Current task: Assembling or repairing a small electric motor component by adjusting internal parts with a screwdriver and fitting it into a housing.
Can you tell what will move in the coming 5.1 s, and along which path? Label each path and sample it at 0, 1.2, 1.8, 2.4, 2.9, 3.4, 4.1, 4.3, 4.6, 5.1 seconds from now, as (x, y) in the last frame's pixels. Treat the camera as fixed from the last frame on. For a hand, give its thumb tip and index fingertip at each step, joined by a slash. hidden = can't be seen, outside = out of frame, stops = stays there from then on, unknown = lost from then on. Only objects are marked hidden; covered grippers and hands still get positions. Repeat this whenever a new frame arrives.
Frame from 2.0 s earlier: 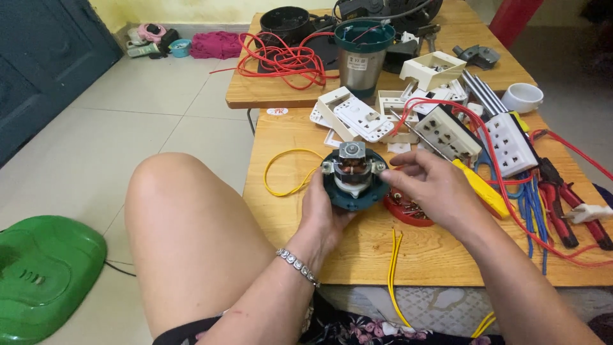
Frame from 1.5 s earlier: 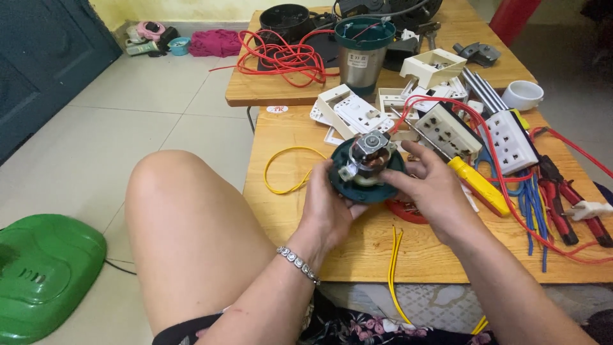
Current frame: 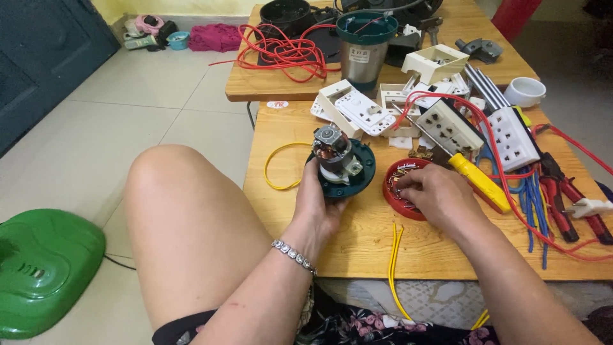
right hand: (406, 195)/(399, 188) (407, 192)/(400, 188) (402, 194)/(406, 189) (376, 172)/(372, 165) (366, 179)/(372, 169) (406, 159)/(406, 159) (418, 195)/(408, 190) (405, 200)/(396, 194) (399, 202)/(393, 198) (387, 167)/(385, 153)

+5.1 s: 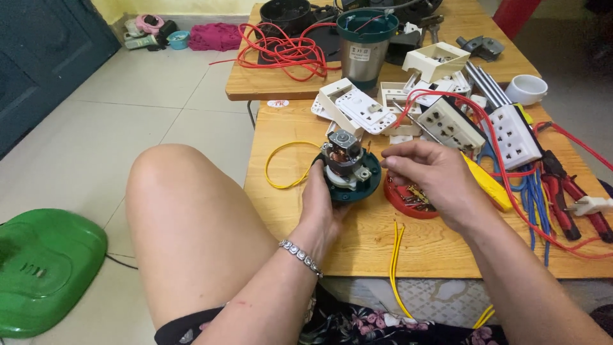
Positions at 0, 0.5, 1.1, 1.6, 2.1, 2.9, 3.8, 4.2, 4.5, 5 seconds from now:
small metal screw: (382, 159) (369, 172) (368, 173) stops
right hand: (389, 165)/(386, 151) (376, 178)/(372, 167) (374, 178)/(371, 170) (371, 179)/(369, 171) (369, 184)/(369, 172) (370, 179)/(368, 170) (370, 182)/(372, 175) stops

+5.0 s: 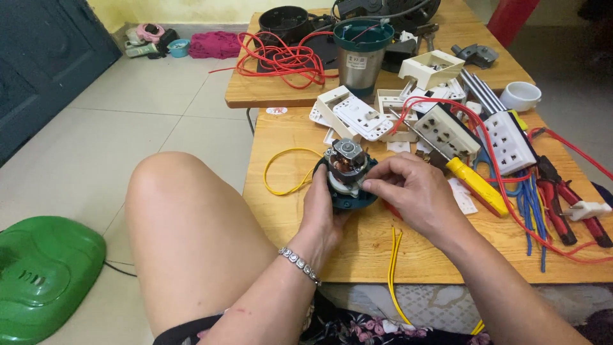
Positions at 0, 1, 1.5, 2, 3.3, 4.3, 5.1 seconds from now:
electric motor on round teal base: (348, 174) (348, 176) (348, 175) (346, 176) (351, 164) (353, 172) (314, 159)
left hand: (323, 157)/(330, 167) (326, 156)/(333, 166) (325, 155)/(332, 167) (323, 156)/(332, 167) (322, 154)/(327, 156) (354, 145)/(326, 157) (311, 142)/(288, 157)
right hand: (367, 187)/(369, 180) (364, 191)/(368, 182) (367, 190)/(367, 181) (370, 190)/(366, 183) (381, 138)/(378, 159) (355, 201)/(375, 143) (361, 198)/(354, 183)

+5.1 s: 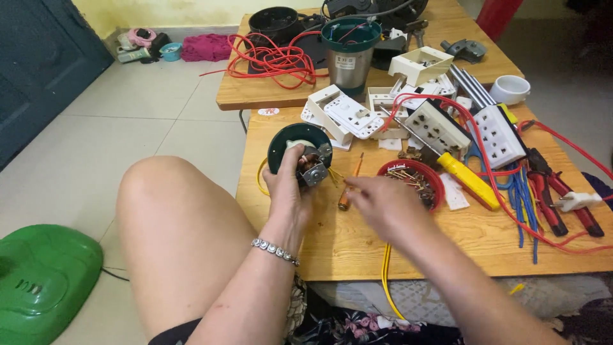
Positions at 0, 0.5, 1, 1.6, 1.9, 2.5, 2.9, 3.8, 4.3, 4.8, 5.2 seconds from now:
electric motor on round teal base: (304, 158) (313, 161) (317, 163) (318, 161) (319, 162) (323, 163) (323, 165) (326, 166) stops
small orange screwdriver: (351, 182) (362, 181) (381, 195) (369, 184) (370, 185) (376, 195) (376, 193) (379, 194) (385, 202) (388, 206) (385, 198)
left hand: (300, 142)/(279, 157) (312, 143)/(287, 153) (320, 147)/(292, 153) (320, 146)/(292, 154) (321, 146)/(294, 153) (328, 149)/(298, 153) (332, 151)/(298, 152) (339, 154)/(300, 151) (340, 158)/(302, 152) (345, 154)/(308, 148) (343, 155)/(305, 148)
right hand: (351, 196)/(344, 181) (360, 211)/(370, 189) (378, 201)/(365, 198) (374, 200)/(367, 189) (377, 199)/(371, 191) (385, 194)/(367, 195) (375, 202)/(378, 197) (375, 200)/(381, 195) (386, 194)/(383, 201) (389, 197)/(379, 199) (376, 207)/(384, 189)

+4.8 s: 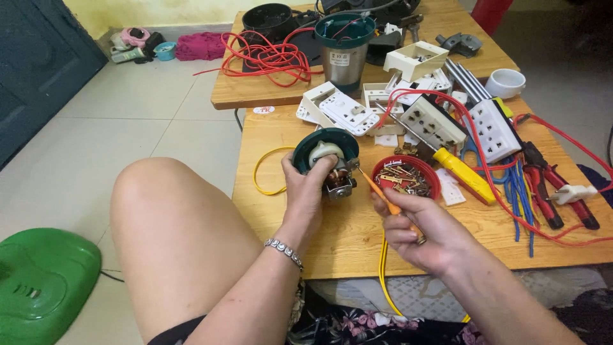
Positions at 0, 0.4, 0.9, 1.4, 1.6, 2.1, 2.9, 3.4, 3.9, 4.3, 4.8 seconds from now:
small orange screwdriver: (387, 201) (384, 193) (389, 199) (389, 202) (386, 193) (386, 201) (386, 197) (396, 210) (399, 200) (390, 208) (377, 183)
left hand: (344, 149)/(306, 144) (342, 150)/(303, 144) (332, 156)/(308, 144) (349, 154)/(310, 142) (347, 150)/(308, 141) (349, 154)/(310, 142) (353, 158)/(311, 143) (355, 156)/(312, 141) (342, 160)/(313, 143) (348, 153)/(306, 142) (338, 146)/(296, 141)
right hand: (388, 192)/(378, 194) (375, 202)/(383, 183) (391, 187)/(374, 191) (382, 196)/(383, 193) (380, 196)/(379, 192) (387, 188)/(375, 193) (379, 195)/(374, 190) (385, 184)/(382, 184) (398, 185)/(398, 186) (375, 185)/(376, 185) (379, 192)/(369, 169)

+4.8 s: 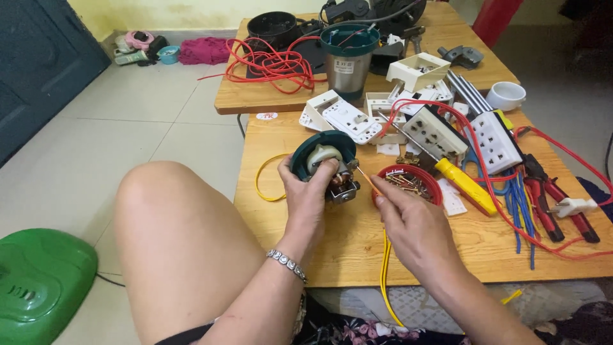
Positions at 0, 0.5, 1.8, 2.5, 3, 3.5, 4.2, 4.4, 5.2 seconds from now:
electric motor on round teal base: (328, 167) (333, 169) (348, 168) (370, 165) (346, 160) (329, 166) (325, 164) (326, 164) (315, 163)
small orange screwdriver: (378, 194) (385, 204) (381, 192) (403, 203) (389, 193) (377, 183) (366, 186) (367, 187) (409, 178)
left hand: (340, 156)/(298, 150) (350, 159)/(306, 148) (362, 163)/(321, 144) (360, 167)/(319, 144) (361, 170)/(325, 145) (350, 157)/(299, 158) (335, 149)/(296, 155) (338, 150)/(298, 153) (320, 148)/(290, 161)
right hand: (381, 203)/(371, 179) (388, 199)/(379, 182) (357, 197)/(376, 180) (394, 172)/(385, 186) (377, 179)/(364, 195) (376, 195)/(373, 182) (372, 199)/(366, 182) (374, 199)/(367, 183) (418, 183)/(423, 167)

